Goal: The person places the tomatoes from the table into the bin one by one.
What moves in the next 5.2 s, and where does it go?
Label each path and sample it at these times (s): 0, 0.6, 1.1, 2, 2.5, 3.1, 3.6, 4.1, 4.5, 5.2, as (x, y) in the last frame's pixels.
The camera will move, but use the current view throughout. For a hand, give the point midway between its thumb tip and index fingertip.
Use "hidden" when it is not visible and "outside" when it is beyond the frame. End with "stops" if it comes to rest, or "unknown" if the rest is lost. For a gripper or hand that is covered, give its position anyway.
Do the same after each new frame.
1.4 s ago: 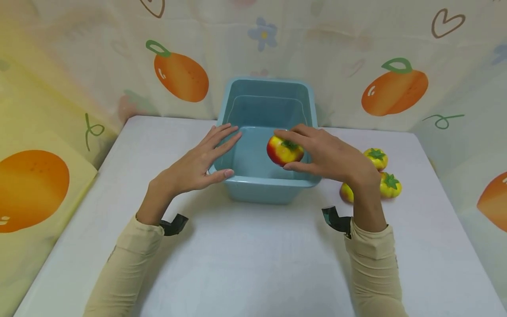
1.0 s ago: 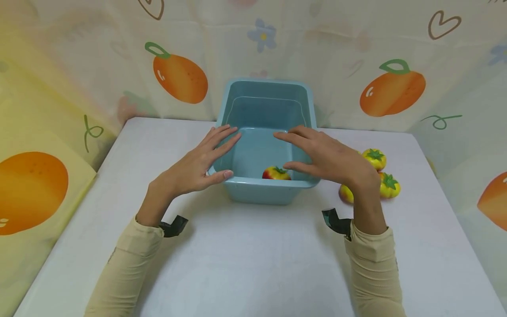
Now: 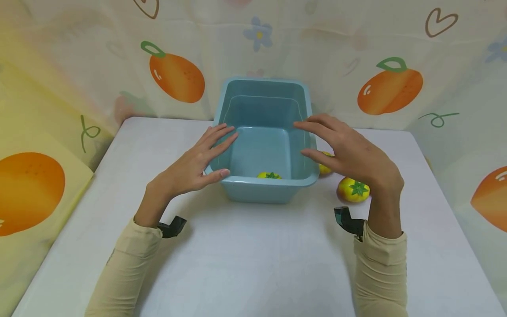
yellow-red tomato: (325, 165) (325, 165) (325, 165) (325, 165) (325, 165) (325, 165) (324, 161) (324, 160) (324, 161) (331, 146)
right hand: (296, 142) (311, 137) (321, 137) (321, 140) (319, 151) (316, 160) (312, 164) (313, 161) (313, 164) (325, 146)

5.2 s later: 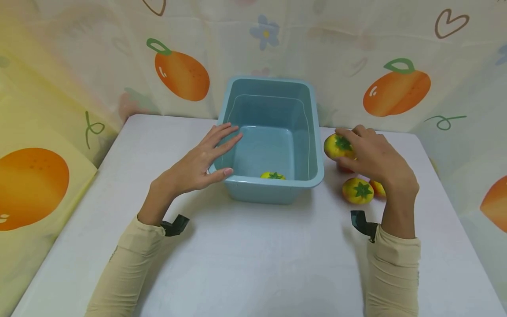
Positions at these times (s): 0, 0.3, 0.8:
yellow-red tomato: (339, 147) (345, 140) (343, 135)
right hand: (330, 147) (335, 139) (334, 134)

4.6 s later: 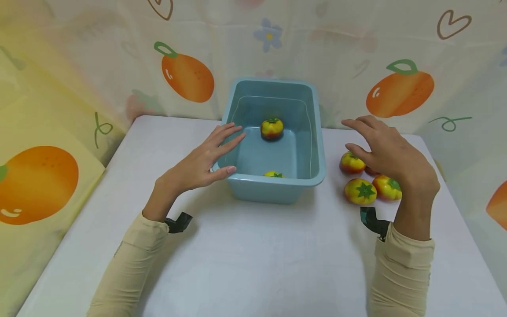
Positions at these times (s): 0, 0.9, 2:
right hand: (337, 136) (339, 151) (339, 168)

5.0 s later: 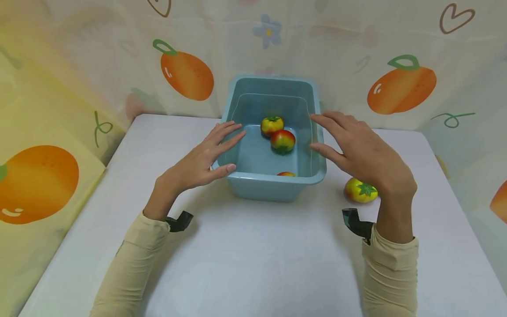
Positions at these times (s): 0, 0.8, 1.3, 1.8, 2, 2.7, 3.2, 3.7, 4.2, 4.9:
yellow-red tomato: (360, 190) (360, 190) (360, 190) (360, 190) (360, 190) (357, 187) (359, 175) (358, 169) (350, 152) (310, 134)
right hand: (307, 133) (331, 147) (344, 167) (355, 183) (352, 187) (350, 187) (350, 175) (350, 169) (340, 153) (303, 136)

